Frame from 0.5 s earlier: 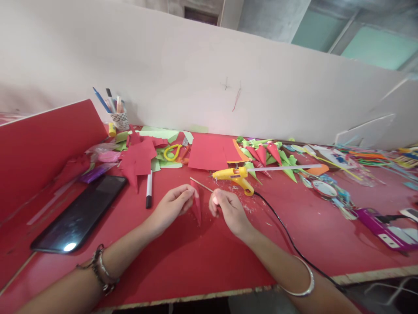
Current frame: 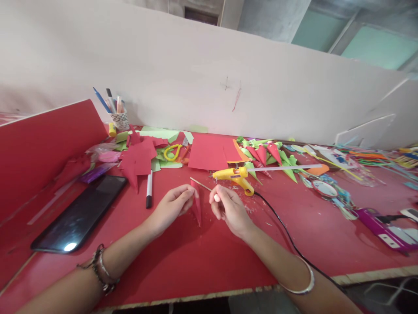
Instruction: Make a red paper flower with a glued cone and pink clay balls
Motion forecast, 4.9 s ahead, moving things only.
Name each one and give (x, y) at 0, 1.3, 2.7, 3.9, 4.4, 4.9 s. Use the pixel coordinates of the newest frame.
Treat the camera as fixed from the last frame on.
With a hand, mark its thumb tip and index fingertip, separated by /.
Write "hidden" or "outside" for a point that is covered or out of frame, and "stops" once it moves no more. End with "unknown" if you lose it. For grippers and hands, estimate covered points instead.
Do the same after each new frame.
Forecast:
large pale pink clay ball: (217, 198) (208, 193) stops
right hand: (216, 188)/(213, 202) (208, 193)/(205, 192) (211, 189)/(203, 186) (210, 193)/(208, 191) (210, 193)/(208, 199) (212, 190)/(207, 193)

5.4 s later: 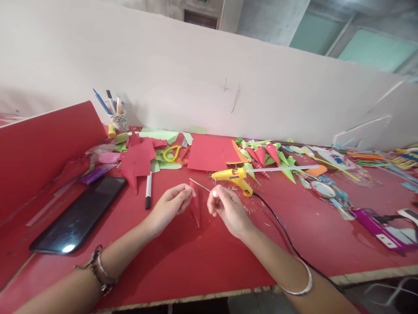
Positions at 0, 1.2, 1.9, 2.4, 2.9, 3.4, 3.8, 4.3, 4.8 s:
right hand: (216, 187)/(212, 203) (212, 191)/(205, 191) (207, 198)/(212, 197) (209, 193)/(209, 188) (207, 196)/(208, 195) (209, 193)/(209, 195) (213, 191)/(211, 201) (215, 192)/(216, 204) (214, 191)/(212, 201)

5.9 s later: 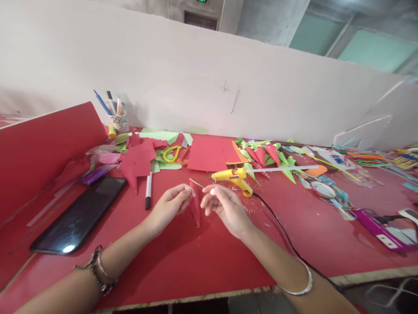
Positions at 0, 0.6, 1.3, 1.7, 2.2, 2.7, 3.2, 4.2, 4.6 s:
red paper cone: (196, 206) (196, 206) (196, 206) (196, 206) (196, 206) (196, 206) (192, 202) (193, 200) (192, 198)
large pale pink clay ball: (213, 192) (211, 191) (214, 195) (205, 194) (210, 192) (215, 194) (212, 189) (215, 187) (214, 186)
left hand: (191, 188)/(190, 200) (191, 188)/(191, 200) (191, 188)/(191, 200) (192, 188)/(191, 200) (192, 188)/(191, 199) (194, 197)/(190, 193) (194, 206)/(188, 190) (195, 205)/(192, 203) (193, 206)/(178, 208)
right hand: (215, 189)/(205, 194) (214, 189)/(208, 193) (217, 186)/(212, 196) (205, 197)/(202, 190) (211, 191)/(205, 190) (219, 185)/(213, 195) (212, 190)/(208, 186) (216, 188)/(213, 182) (217, 189)/(215, 183)

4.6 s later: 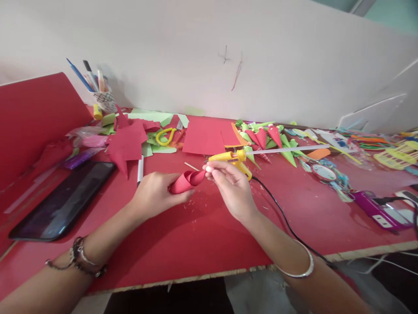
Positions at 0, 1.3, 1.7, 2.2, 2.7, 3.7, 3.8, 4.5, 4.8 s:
red paper cone: (185, 182) (182, 187) (185, 190) (184, 192) (183, 193) (172, 185) (175, 178) (181, 176) (181, 177)
large pale pink clay ball: (209, 169) (205, 165) (209, 172) (208, 174) (189, 188) (173, 162) (178, 154) (196, 157) (197, 159)
left hand: (187, 191)/(170, 193) (190, 185)/(184, 200) (192, 187)/(187, 205) (191, 193)/(186, 208) (196, 207)/(199, 193) (192, 199)/(193, 207) (192, 189)/(195, 192) (198, 185)/(204, 182) (196, 186)/(202, 181)
right hand: (213, 172)/(210, 166) (214, 173)/(207, 158) (209, 175)/(205, 165) (208, 176)/(203, 171) (200, 180)/(196, 176) (200, 184)/(197, 178) (202, 182)/(199, 172) (195, 190)/(190, 183) (196, 189)/(191, 181)

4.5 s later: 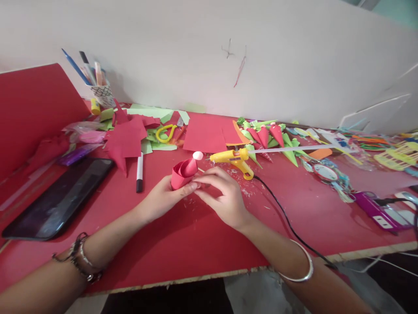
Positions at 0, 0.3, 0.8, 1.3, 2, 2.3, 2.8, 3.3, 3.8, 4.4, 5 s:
red paper cone: (182, 175) (182, 176) (180, 173) (178, 172) (177, 172) (176, 172) (176, 172) (175, 171) (170, 168) (179, 176) (183, 179)
large pale pink clay ball: (198, 155) (199, 157) (195, 152) (190, 151) (191, 151) (190, 150) (189, 150) (187, 148) (179, 146) (191, 158) (198, 162)
stretchy piece of pink clay: (197, 184) (197, 183) (201, 178) (199, 175) (199, 178) (197, 179) (197, 179) (197, 178) (195, 175) (201, 184) (200, 183)
left hand: (200, 184)/(206, 181) (198, 185)/(204, 180) (196, 181)/(198, 185) (195, 179)/(198, 179) (195, 180)/(197, 184) (195, 180)/(197, 185) (194, 180)/(197, 184) (193, 179)/(194, 183) (189, 176)/(191, 182) (197, 186)/(200, 185) (200, 188)/(205, 183)
right hand: (197, 190)/(192, 182) (198, 188)/(193, 180) (215, 170)/(212, 173) (206, 177)/(209, 174) (207, 175)/(205, 167) (204, 178)/(201, 178) (207, 177)/(203, 171) (205, 177)/(199, 171) (201, 181)/(196, 183) (213, 178)/(207, 176) (211, 182)/(205, 177)

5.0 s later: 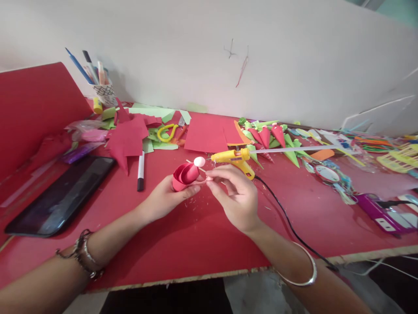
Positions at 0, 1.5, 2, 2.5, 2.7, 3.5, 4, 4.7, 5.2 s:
large pale pink clay ball: (199, 161) (210, 170) (194, 148) (196, 150) (197, 151) (198, 153) (196, 152) (202, 157) (209, 165)
stretchy piece of pink clay: (201, 182) hidden (199, 178) (203, 177) (203, 178) (202, 179) (201, 180) (203, 183) (208, 188)
small pink clay ball: (208, 179) (196, 188) (187, 171) (189, 174) (189, 174) (190, 176) (189, 176) (193, 181) (198, 187)
right hand: (212, 181)/(206, 176) (202, 193)/(195, 192) (212, 176)/(207, 169) (219, 170)/(217, 171) (223, 168)/(219, 167) (225, 171)/(226, 169) (223, 169)/(221, 171) (226, 169)/(229, 167) (216, 179)/(212, 176)

